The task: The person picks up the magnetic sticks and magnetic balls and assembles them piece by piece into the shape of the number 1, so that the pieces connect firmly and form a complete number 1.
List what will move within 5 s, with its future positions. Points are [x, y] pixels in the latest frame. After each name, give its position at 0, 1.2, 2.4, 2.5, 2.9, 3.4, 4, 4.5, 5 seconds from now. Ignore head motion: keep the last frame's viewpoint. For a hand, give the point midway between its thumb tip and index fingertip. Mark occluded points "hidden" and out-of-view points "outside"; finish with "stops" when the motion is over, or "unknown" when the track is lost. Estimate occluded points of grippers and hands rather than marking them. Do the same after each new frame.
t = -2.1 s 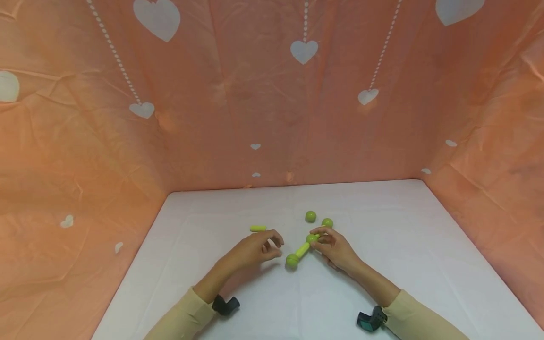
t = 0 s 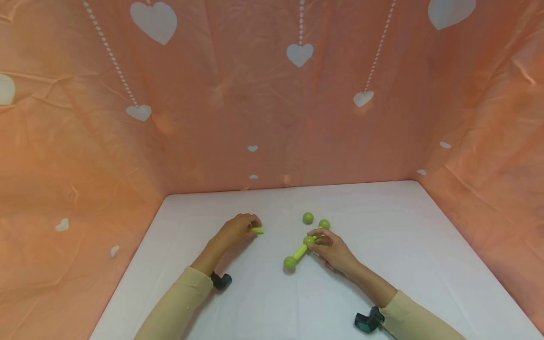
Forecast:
yellow-green magnetic stick: [257, 230] [256, 231] [262, 237] [262, 239] [264, 244] [266, 250] [270, 260] [274, 268] [277, 270]
left hand: [255, 232] [253, 234] [261, 241] [261, 242] [263, 247] [265, 254] [267, 263] [270, 272] [273, 273]

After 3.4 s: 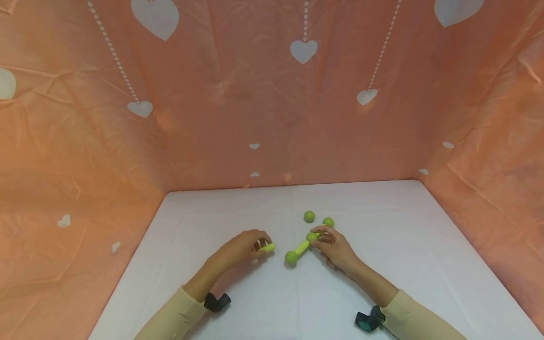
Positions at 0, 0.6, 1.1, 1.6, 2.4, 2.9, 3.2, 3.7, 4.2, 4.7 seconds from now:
yellow-green magnetic stick: [267, 248] [271, 258] [275, 266] [279, 268] [282, 272] stops
left hand: [266, 252] [269, 261] [272, 270] [274, 271] [278, 271] [280, 255] [283, 246] [288, 231] [293, 221] [298, 216]

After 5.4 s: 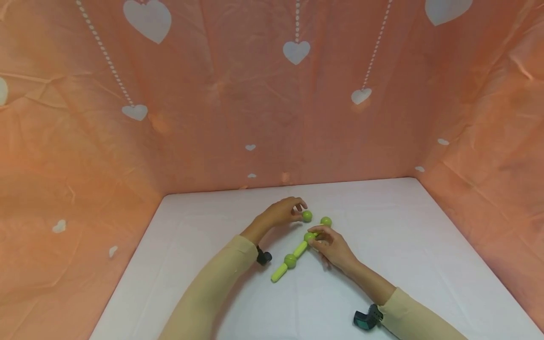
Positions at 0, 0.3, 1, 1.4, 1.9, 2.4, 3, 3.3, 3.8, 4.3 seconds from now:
green magnetic ball: [307, 216] [307, 216] [306, 216] [304, 218] [297, 221] [288, 223] [276, 229] [268, 234] [257, 245] [253, 256]
left hand: [302, 215] [305, 217] [303, 217] [301, 218] [294, 222] [286, 225] [274, 230] [265, 237] [254, 248] [249, 259]
right hand: [305, 236] [305, 238] [306, 238] [306, 239] [306, 239] [306, 240] [306, 239] [305, 242] [291, 249] [277, 260]

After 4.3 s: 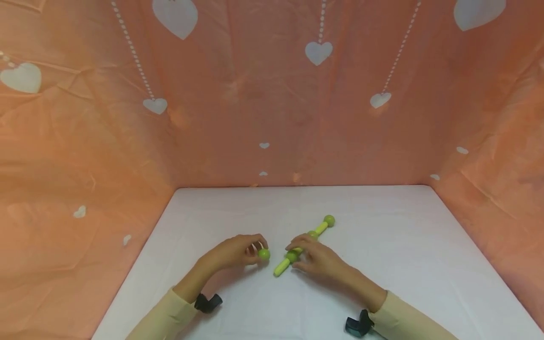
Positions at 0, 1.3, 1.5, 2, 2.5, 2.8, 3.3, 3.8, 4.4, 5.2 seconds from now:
yellow-green magnetic stick: [281, 267] [281, 267] [281, 267] [281, 267] [281, 267] [281, 267] [284, 267] [286, 265] [295, 263] [304, 257]
green magnetic ball: [264, 254] [267, 275] [268, 276] [270, 277] [270, 277] [270, 277] [271, 278] [276, 278] [290, 279] [304, 272]
green ball-and-stick chain: [312, 235] [312, 238] [312, 237] [313, 237] [312, 236] [312, 236] [313, 237] [311, 233] [306, 226] [303, 220]
left hand: [259, 257] [264, 278] [264, 279] [264, 279] [264, 279] [264, 279] [267, 279] [272, 280] [285, 280] [299, 274]
right hand: [286, 259] [284, 264] [284, 263] [284, 263] [289, 257] [292, 256] [294, 257] [294, 254] [298, 249] [303, 242]

